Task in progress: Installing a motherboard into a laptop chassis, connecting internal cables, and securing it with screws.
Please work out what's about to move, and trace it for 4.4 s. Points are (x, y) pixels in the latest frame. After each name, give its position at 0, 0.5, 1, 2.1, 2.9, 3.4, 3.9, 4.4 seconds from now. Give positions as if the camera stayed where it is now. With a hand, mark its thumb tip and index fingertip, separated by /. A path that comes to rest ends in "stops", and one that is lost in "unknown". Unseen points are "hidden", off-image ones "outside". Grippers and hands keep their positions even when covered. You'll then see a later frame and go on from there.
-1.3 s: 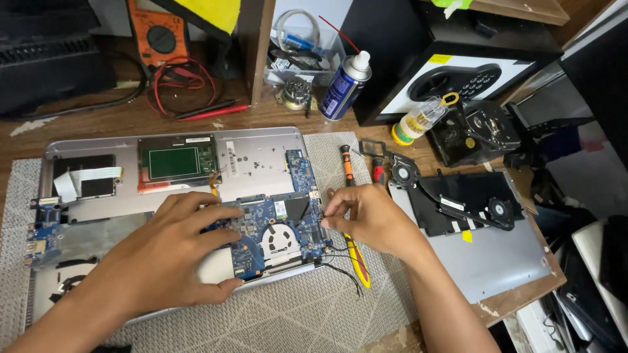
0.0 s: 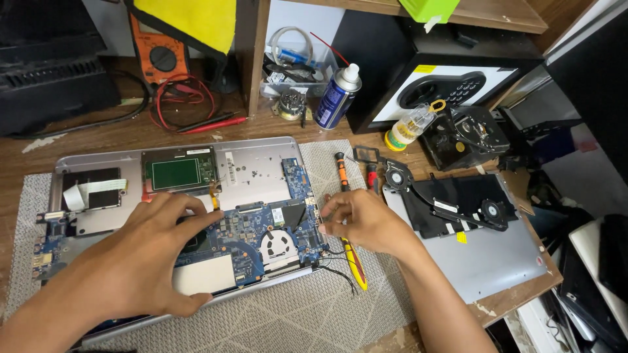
left hand: (206, 304)/(219, 214) (206, 304)/(221, 220) (206, 304)/(222, 221) (212, 300)/(226, 220) (59, 254)/(61, 237) (75, 235)/(49, 214) (75, 223)/(51, 192) (85, 225)/(25, 204)
right hand: (321, 232)/(321, 223) (323, 234)/(323, 224) (320, 237)/(324, 226) (315, 225)/(326, 227) (325, 230)/(321, 214) (319, 232)/(315, 199) (319, 230)/(316, 211) (318, 230)/(321, 220)

